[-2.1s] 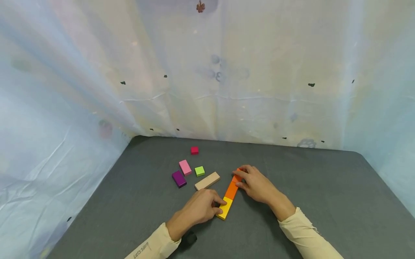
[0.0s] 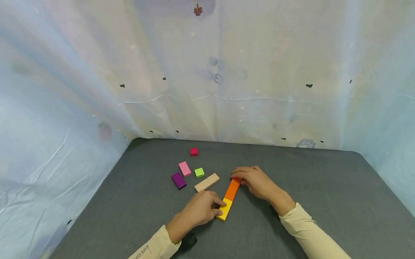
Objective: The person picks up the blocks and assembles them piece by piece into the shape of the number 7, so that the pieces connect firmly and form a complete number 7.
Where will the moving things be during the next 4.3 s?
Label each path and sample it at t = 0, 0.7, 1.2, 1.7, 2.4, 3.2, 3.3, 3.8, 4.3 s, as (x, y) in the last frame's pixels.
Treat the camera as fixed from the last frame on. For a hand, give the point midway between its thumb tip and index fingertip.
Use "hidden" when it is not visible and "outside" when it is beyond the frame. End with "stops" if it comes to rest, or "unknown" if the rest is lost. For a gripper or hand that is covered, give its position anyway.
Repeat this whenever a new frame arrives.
right hand: (233, 181) (229, 175) (215, 178) (210, 180) (206, 185) (205, 185) (204, 185) (205, 182) (206, 179)

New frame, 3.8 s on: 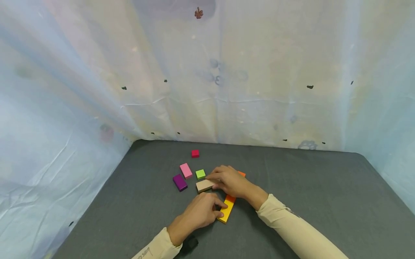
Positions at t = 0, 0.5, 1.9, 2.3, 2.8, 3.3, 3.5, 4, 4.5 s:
long natural wood block: (208, 184) (209, 180) (219, 173) (223, 171) (227, 169) (230, 167) (233, 167) (237, 165) (241, 163)
right hand: (206, 184) (207, 181) (217, 173) (221, 171) (225, 168) (230, 167) (232, 166) (237, 163) (241, 162)

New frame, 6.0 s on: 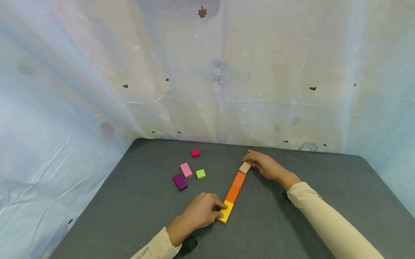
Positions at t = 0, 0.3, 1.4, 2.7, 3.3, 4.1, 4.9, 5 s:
right hand: (246, 163) (246, 164) (243, 169) stops

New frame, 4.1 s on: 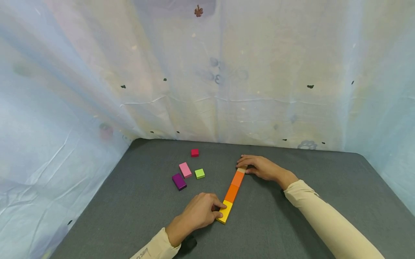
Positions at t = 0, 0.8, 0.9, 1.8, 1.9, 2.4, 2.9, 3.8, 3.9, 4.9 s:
right hand: (239, 170) (239, 170) (239, 169) (218, 164) (215, 164) (201, 165) (196, 169) (196, 175) (196, 175) (199, 174)

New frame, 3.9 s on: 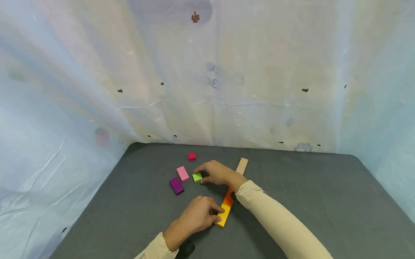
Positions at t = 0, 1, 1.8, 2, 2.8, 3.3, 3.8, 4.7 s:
small lime green block: (197, 177) (200, 177) (215, 169) (218, 167) (235, 158) (240, 156) (244, 155) (246, 154)
right hand: (194, 179) (197, 178) (212, 170) (215, 167) (232, 159) (238, 157) (241, 156) (243, 156)

